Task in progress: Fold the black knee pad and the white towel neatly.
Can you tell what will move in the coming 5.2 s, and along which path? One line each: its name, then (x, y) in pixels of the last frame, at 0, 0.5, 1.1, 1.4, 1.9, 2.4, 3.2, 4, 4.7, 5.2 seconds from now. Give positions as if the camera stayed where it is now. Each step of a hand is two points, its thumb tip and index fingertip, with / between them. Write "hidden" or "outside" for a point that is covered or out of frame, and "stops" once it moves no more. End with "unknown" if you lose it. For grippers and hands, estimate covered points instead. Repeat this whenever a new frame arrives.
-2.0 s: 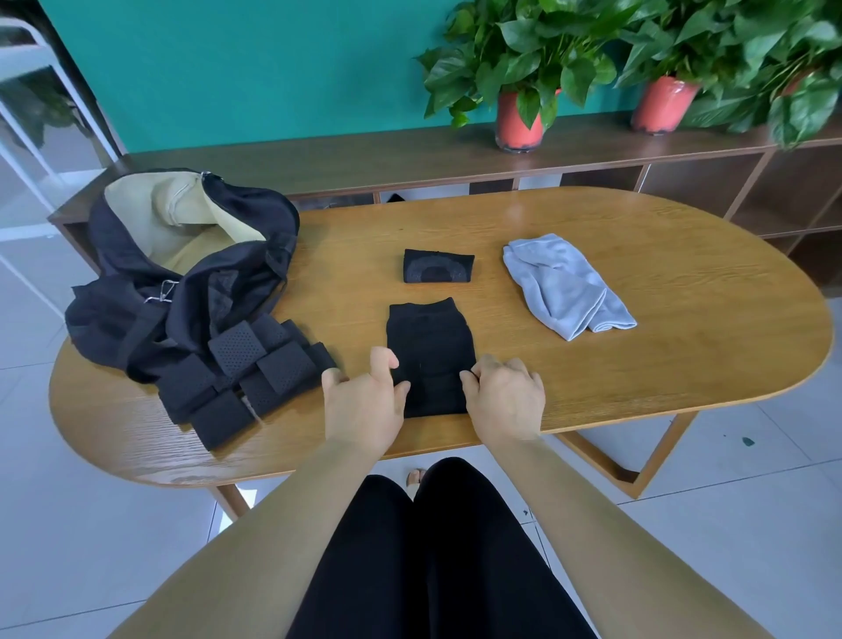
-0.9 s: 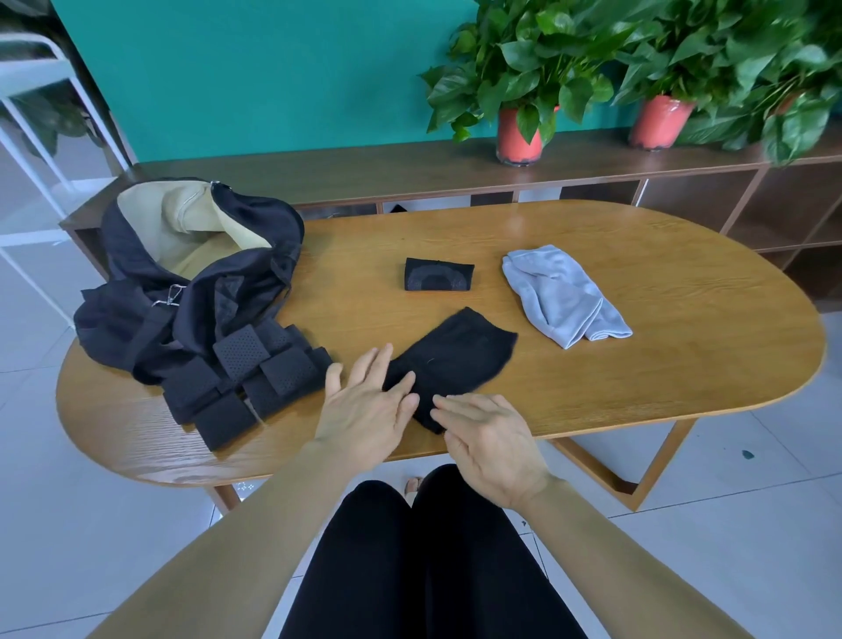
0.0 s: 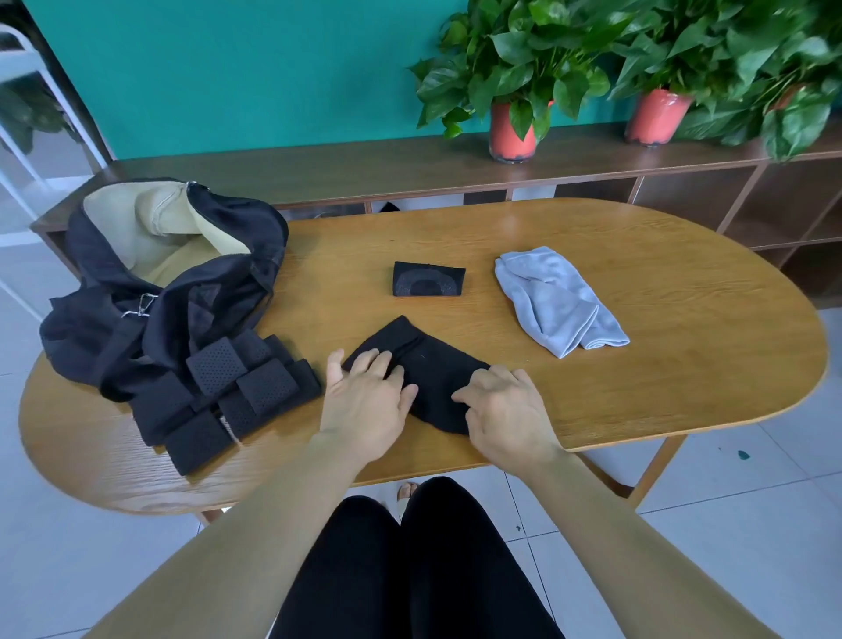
black knee pad: (426, 374) (424, 389) (423, 391) (427, 410) (425, 398) (421, 392) (422, 393) (421, 415) (419, 405) (413, 404)
left hand: (411, 376)/(403, 359) (403, 376)/(403, 341) (415, 417)/(417, 380) (411, 489)/(412, 436) (392, 393)/(393, 375) (396, 400)/(398, 383) (389, 413)/(400, 403) (405, 497)/(416, 443) (392, 396)/(372, 418) (390, 391)/(354, 354)
right hand: (481, 408)/(459, 408) (473, 400)/(444, 385) (446, 428)/(442, 385) (485, 477)/(460, 437) (475, 398)/(490, 426) (461, 380)/(472, 393) (462, 386)/(474, 383) (468, 476)/(443, 432) (442, 389)/(447, 403) (439, 377)/(462, 368)

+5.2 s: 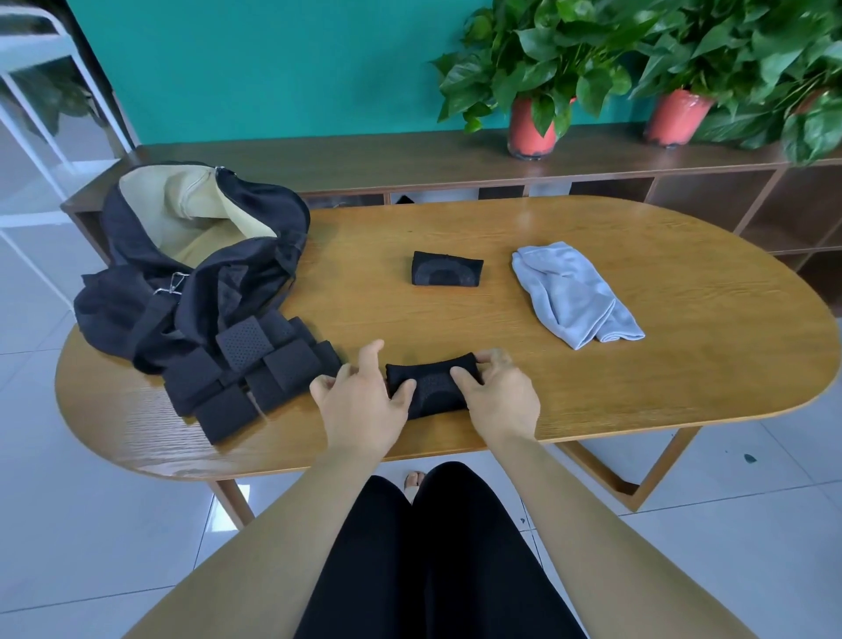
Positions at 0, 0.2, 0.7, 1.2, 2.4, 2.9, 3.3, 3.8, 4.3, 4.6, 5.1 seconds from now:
black knee pad: (433, 386) (433, 387) (435, 394) (434, 392) (449, 310) (449, 295) stops
pale blue-white cloth sleeve: (564, 294) (564, 294) (564, 294) (564, 294) (564, 294) (564, 294) (559, 285) (545, 302) (541, 317) (516, 337) (488, 362)
pale blue-white cloth sleeve: (616, 321) (616, 321) (616, 321) (616, 321) (616, 321) (616, 321) (602, 309) (586, 294) (587, 316) (601, 312) (598, 320)
left hand: (411, 372)/(377, 336) (408, 372)/(387, 346) (421, 391)/(413, 354) (418, 384)/(408, 350) (448, 327)/(434, 292) (451, 308)/(436, 274) (455, 326)/(440, 286) (486, 348)/(472, 302) (554, 372)/(538, 339) (513, 369)/(487, 384) (495, 389)/(485, 351)
right hand: (458, 361)/(480, 354) (459, 363)/(485, 351) (456, 391)/(453, 379) (453, 388)/(450, 360) (474, 309)/(468, 286) (473, 292)/(470, 269) (578, 315)/(585, 298) (586, 335)/(569, 328) (592, 351)/(579, 344) (614, 352)/(602, 341) (512, 364)/(498, 336)

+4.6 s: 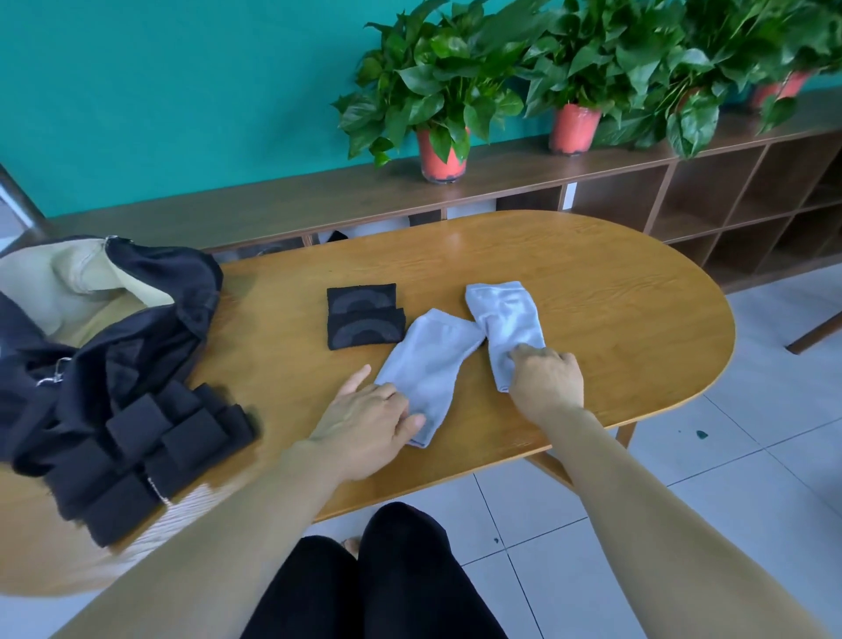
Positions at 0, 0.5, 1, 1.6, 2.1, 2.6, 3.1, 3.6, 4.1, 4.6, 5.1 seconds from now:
pale blue-white cloth sleeve: (424, 372) (404, 399) (385, 420) (355, 464) (352, 456) (355, 432) (342, 432) (341, 433) (342, 437) (337, 424) (339, 415)
left hand: (421, 406)/(401, 425) (408, 430)/(398, 389) (373, 489)/(384, 417) (329, 431)/(352, 396) (349, 419)/(330, 382) (345, 401)/(321, 367) (335, 448)/(319, 405) (336, 460)/(323, 411) (329, 541)/(321, 489) (303, 454)/(293, 474) (299, 430)/(298, 420)
right hand: (525, 368)/(515, 359) (427, 398)/(411, 371) (395, 404)/(399, 364) (361, 434)/(340, 399) (351, 413)/(355, 371) (348, 392)/(347, 354) (346, 449)/(361, 401) (350, 455)/(362, 406) (394, 508)/(372, 484) (383, 446)/(399, 465) (381, 420)/(398, 439)

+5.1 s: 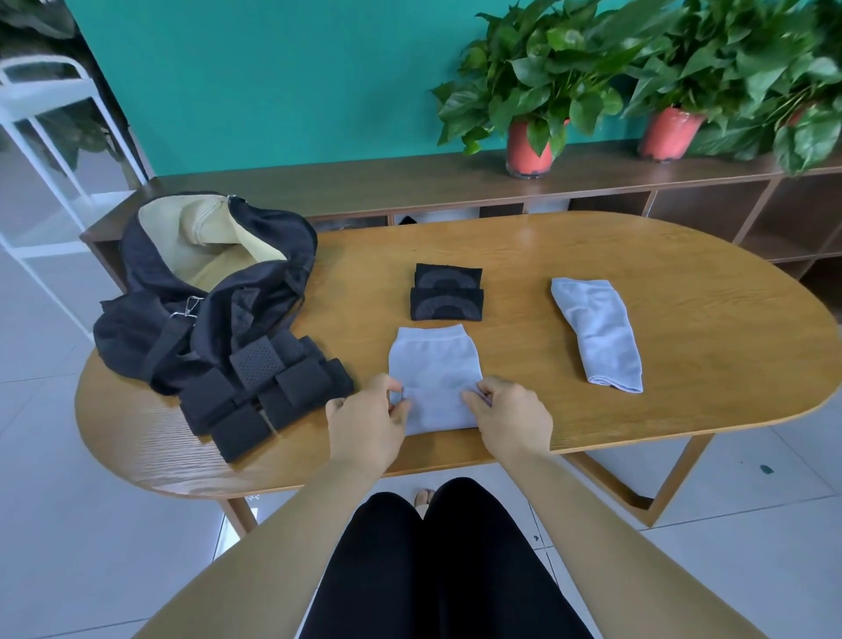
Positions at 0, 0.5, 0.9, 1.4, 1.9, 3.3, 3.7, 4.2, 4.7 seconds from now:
pale blue-white cloth sleeve: (434, 379) (434, 378) (432, 373) (456, 373) (466, 384) (448, 399) (452, 390) stops
left hand: (401, 387)/(398, 378) (409, 416)/(428, 393) (423, 452)/(429, 422) (430, 411)/(428, 386) (436, 385)/(437, 365) (448, 490)/(442, 437) (422, 399)/(422, 388) (420, 391)/(414, 364) (418, 396)/(416, 373)
right hand: (475, 389)/(490, 410) (468, 389)/(480, 367) (472, 416)/(463, 398) (469, 435)/(463, 425) (504, 379)/(480, 377) (507, 474)/(477, 430) (495, 402)/(502, 417) (485, 378)/(490, 388) (483, 383)/(491, 389)

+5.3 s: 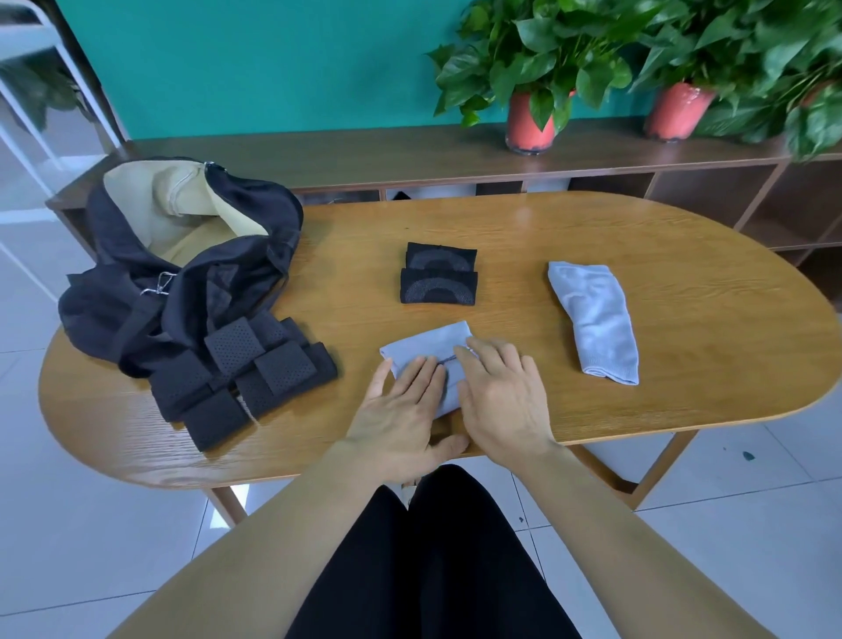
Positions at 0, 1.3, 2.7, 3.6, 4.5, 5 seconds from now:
pale blue-white cloth sleeve: (433, 364) (436, 386) (439, 382) (463, 358) (436, 251) (438, 250)
left hand: (467, 434)/(441, 358) (408, 366)/(401, 353) (427, 399)/(423, 361) (432, 342)/(422, 348) (410, 238)/(395, 224) (440, 261)/(440, 246)
right hand: (468, 382)/(464, 358) (481, 370)/(494, 394) (455, 387)/(453, 354) (495, 344)/(502, 343) (460, 237)/(479, 243) (543, 282)/(551, 268)

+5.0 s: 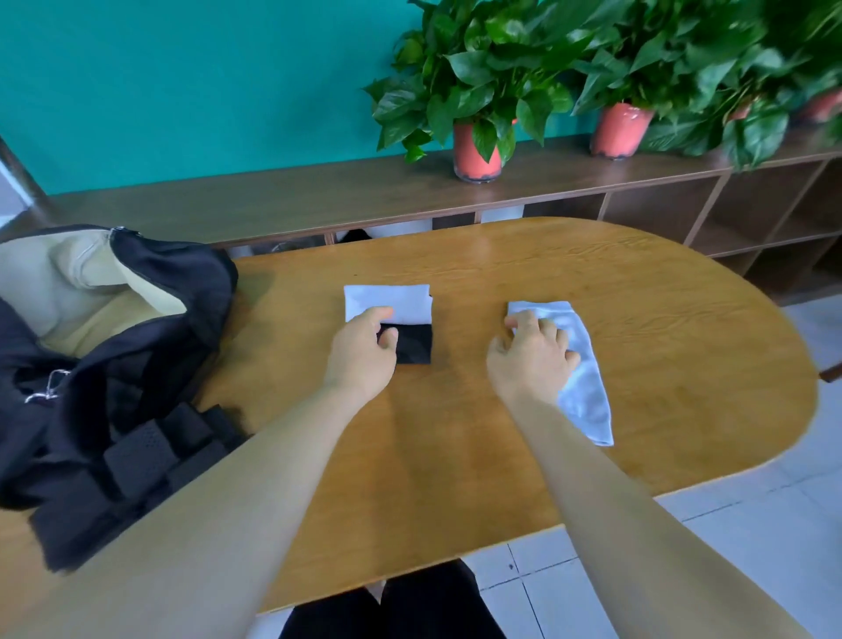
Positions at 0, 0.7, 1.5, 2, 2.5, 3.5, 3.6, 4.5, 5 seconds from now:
pale blue-white cloth sleeve: (566, 369) (488, 427) (481, 428) (456, 455) (443, 473) (421, 474) (426, 477) (441, 488) (434, 475)
left hand: (387, 326)/(387, 307) (442, 433)/(444, 417) (458, 397)/(451, 371) (423, 431)/(423, 413) (440, 463)/(438, 438) (399, 434)/(391, 386) (377, 411)/(369, 364) (394, 364)/(400, 329) (409, 349)/(408, 317)
right hand: (504, 338)/(511, 319) (528, 443)/(511, 438) (534, 454)/(520, 445) (507, 454)/(507, 464) (447, 441)/(459, 393) (411, 437)/(419, 387) (416, 442)/(420, 388) (426, 442)/(423, 387) (423, 427)/(422, 375)

